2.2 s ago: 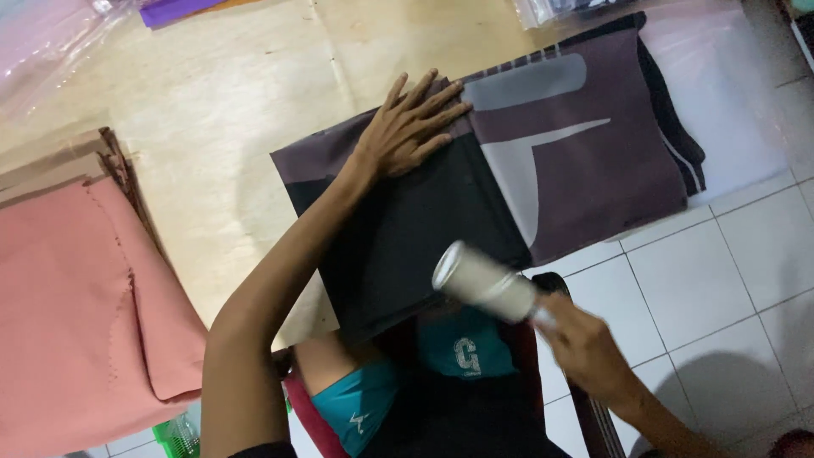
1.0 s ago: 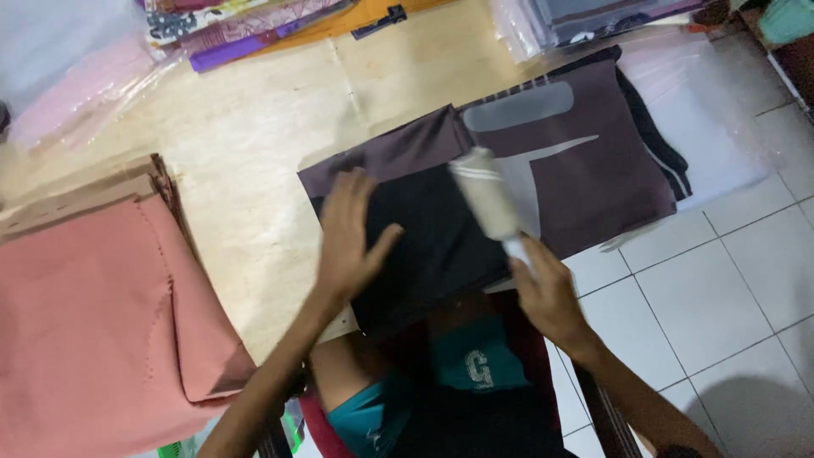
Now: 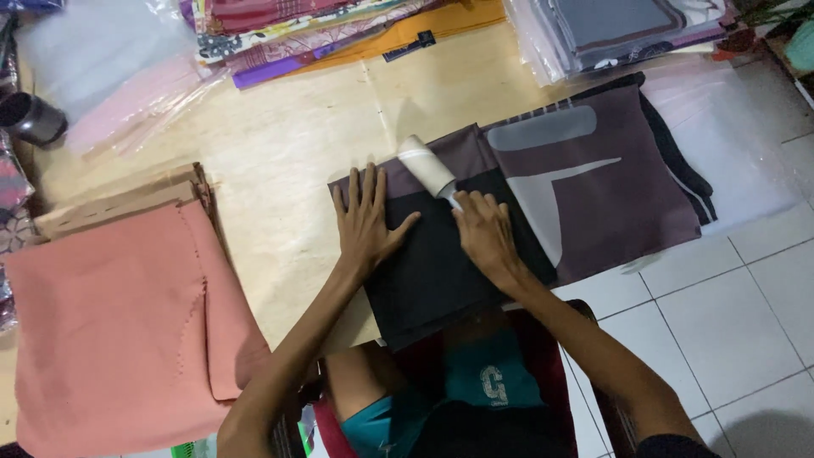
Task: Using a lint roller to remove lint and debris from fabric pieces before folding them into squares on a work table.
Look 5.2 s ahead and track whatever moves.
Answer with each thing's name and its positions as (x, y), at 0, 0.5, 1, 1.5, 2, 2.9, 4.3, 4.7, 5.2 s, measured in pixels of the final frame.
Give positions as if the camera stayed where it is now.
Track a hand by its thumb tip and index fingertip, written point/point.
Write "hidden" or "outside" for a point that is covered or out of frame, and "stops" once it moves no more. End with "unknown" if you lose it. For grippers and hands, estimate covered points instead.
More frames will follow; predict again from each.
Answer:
white lint roller: (432, 172) (449, 158) (562, 197) (550, 198) (548, 195) (459, 183) (364, 192) (368, 214) (406, 354)
left hand: (422, 214)/(382, 170) (423, 217)/(385, 169) (399, 197)/(361, 162) (352, 175)/(349, 172) (352, 175)/(346, 176) (425, 198)/(399, 159) (418, 273)/(410, 236) (363, 190)/(378, 188) (360, 209)/(369, 181)
right hand: (454, 212)/(454, 199) (469, 192)/(470, 180) (552, 259)/(579, 255) (537, 255)/(563, 254) (541, 253)/(562, 250) (481, 223)/(487, 201) (404, 197)/(391, 180) (409, 214)/(404, 204) (459, 342)/(442, 336)

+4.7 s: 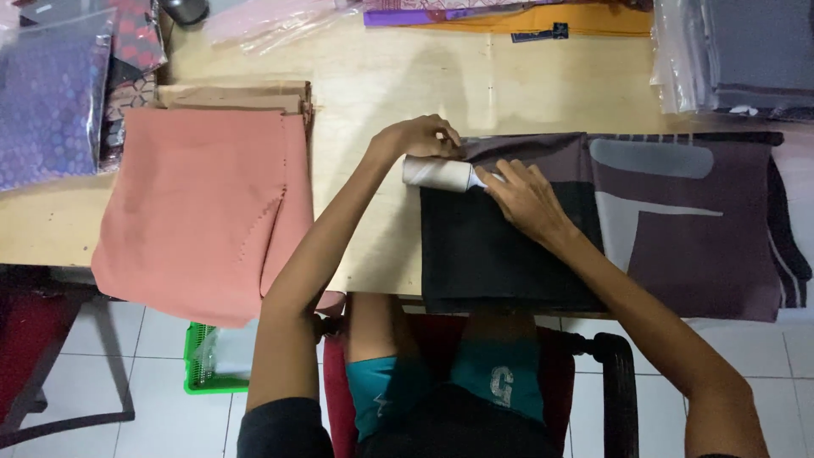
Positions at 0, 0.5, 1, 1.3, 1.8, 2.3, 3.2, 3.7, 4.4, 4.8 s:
white lint roller: (446, 176) (440, 315) (537, 245) (540, 238) (409, 174) (386, 146) (431, 183) (430, 312) (445, 297) (448, 300)
left hand: (449, 151)/(464, 154) (438, 170)/(457, 145) (424, 315)/(443, 274) (426, 307)/(439, 292) (426, 299)/(433, 289) (455, 319)/(439, 288) (444, 166)/(459, 148) (440, 173)/(456, 149) (439, 174)/(449, 151) (436, 169)/(447, 156)
right hand: (486, 188)/(483, 178) (494, 322)/(479, 312) (575, 270)/(572, 251) (575, 268)/(574, 246) (434, 181)/(459, 189) (407, 168)/(430, 169) (471, 195)/(466, 176) (482, 320)/(469, 301) (494, 308)/(487, 294) (498, 314)/(489, 298)

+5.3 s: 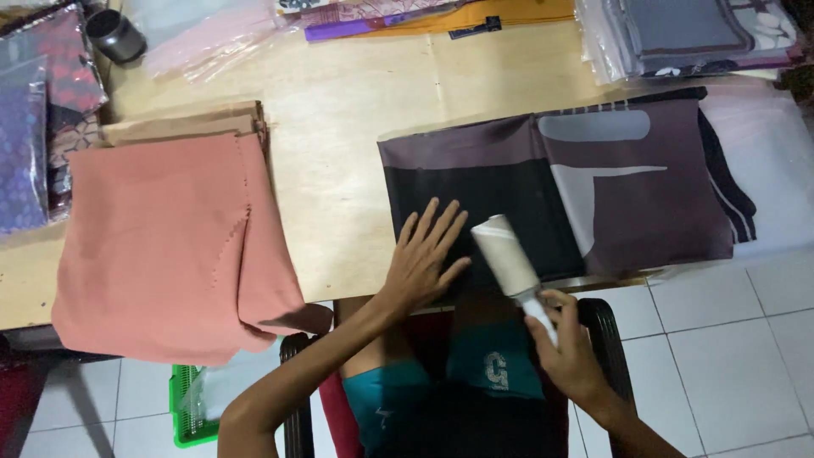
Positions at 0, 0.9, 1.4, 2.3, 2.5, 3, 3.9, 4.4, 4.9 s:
white lint roller: (511, 267) (611, 191) (522, 134) (564, 138) (570, 161) (554, 185) (509, 280) (502, 292) (497, 272)
left hand: (470, 261)/(467, 213) (473, 253)/(466, 208) (471, 178)/(444, 133) (467, 163)/(450, 120) (513, 163)/(524, 112) (524, 162)/(542, 130) (538, 165)/(548, 132) (543, 162)/(554, 122) (475, 255)/(475, 210)
right hand: (529, 322)/(540, 297) (614, 240)/(635, 231) (533, 170)/(536, 160) (582, 178)/(593, 161) (584, 209)/(594, 189) (563, 229)/(569, 216) (534, 337)/(529, 308) (526, 349)/(536, 318) (514, 324)/(517, 309)

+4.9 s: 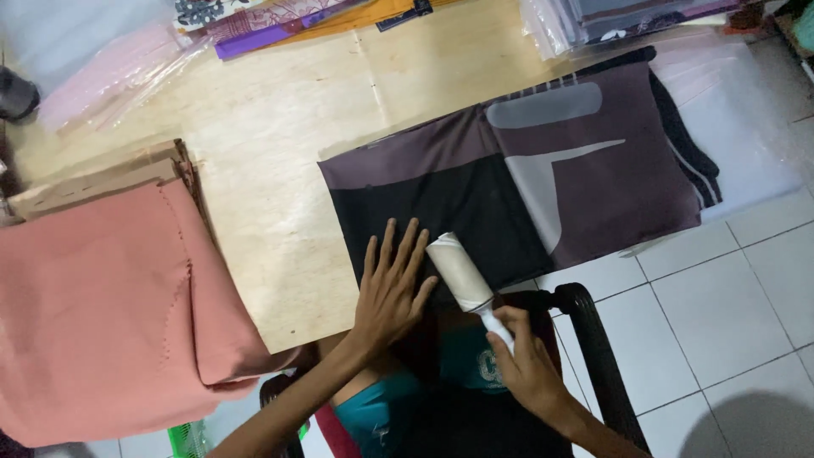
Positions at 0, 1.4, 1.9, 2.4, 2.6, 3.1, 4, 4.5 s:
white lint roller: (467, 282) (526, 234) (468, 195) (504, 90) (348, 101) (263, 145) (96, 148) (415, 256)
black, mauve and grey patterned fabric: (518, 186) (518, 186) (518, 186) (518, 186) (518, 186) (512, 189) (382, 231) (382, 231)
left hand: (437, 278)/(428, 231) (436, 278)/(426, 232) (435, 280)/(425, 234) (422, 279)/(404, 227) (372, 288)/(341, 276) (369, 292)/(356, 300) (204, 336)/(181, 324) (384, 276)/(366, 238)
right hand: (491, 336)/(493, 317) (543, 293)/(548, 277) (495, 242)/(497, 225) (485, 164)/(513, 136) (374, 146)/(381, 136) (318, 176)/(317, 162) (156, 176)/(151, 155) (433, 311)/(440, 288)

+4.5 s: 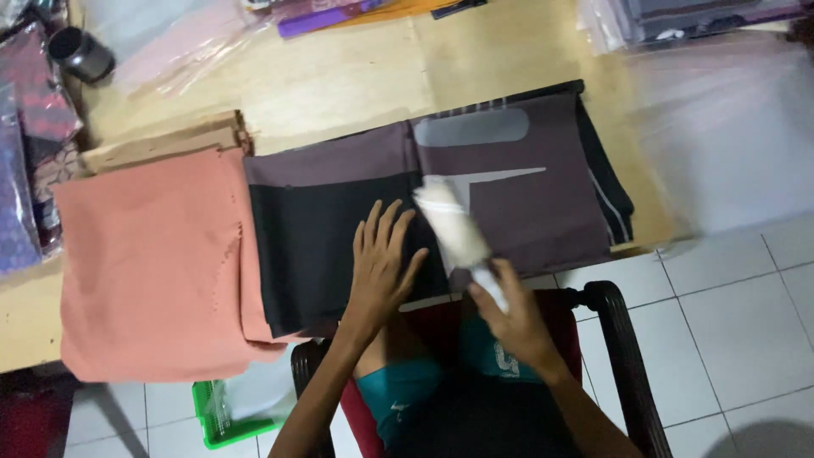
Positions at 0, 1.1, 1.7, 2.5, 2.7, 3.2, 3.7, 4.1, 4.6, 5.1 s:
white lint roller: (458, 235) (667, 181) (645, 172) (671, 159) (646, 182) (510, 251) (535, 246) (635, 192) (457, 133) (553, 96)
left hand: (428, 250)/(413, 213) (568, 68)/(569, 78) (562, 72)/(569, 78) (570, 61)/(583, 38) (524, 112)/(535, 65) (467, 263)/(443, 203) (465, 267)/(443, 207) (458, 248)/(432, 189) (425, 148)/(409, 113) (425, 146)/(409, 111)
right hand: (472, 288)/(478, 268) (607, 224)/(640, 218) (600, 219)/(630, 212) (628, 201)/(657, 198) (628, 232)/(631, 230) (526, 295)/(534, 286) (547, 290)/(556, 284) (617, 246)/(642, 242) (472, 174)/(469, 159) (553, 138)/(567, 118)

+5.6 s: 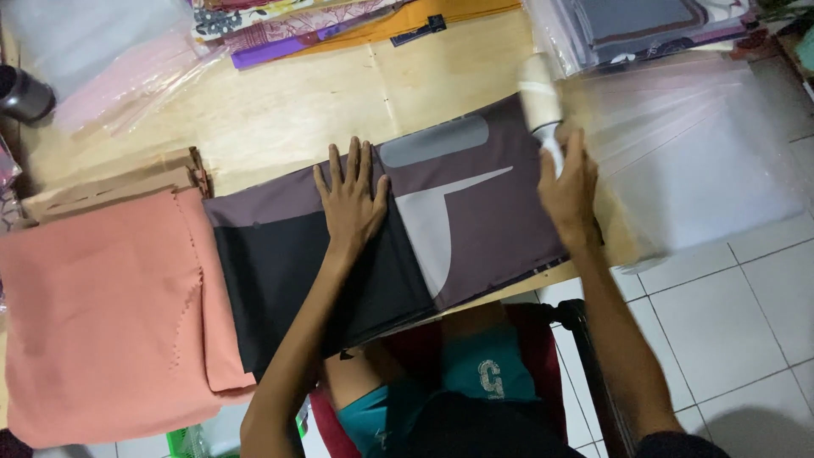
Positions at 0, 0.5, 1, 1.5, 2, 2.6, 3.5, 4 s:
white lint roller: (542, 107) (536, 127) (513, 171) (444, 228) (439, 274) (550, 230) (598, 183) (545, 146)
left hand: (386, 178)/(368, 143) (386, 178)/(368, 143) (387, 178)/(368, 142) (386, 175)/(366, 141) (401, 242)/(386, 201) (417, 264)/(404, 226) (421, 254)/(383, 206) (504, 156)/(492, 116)
right hand: (543, 148)/(556, 140) (542, 167)/(549, 154) (522, 213)/(527, 199) (463, 271)/(464, 256) (461, 326)/(471, 305) (552, 280)/(567, 268) (604, 237)/(632, 223) (559, 188)/(566, 177)

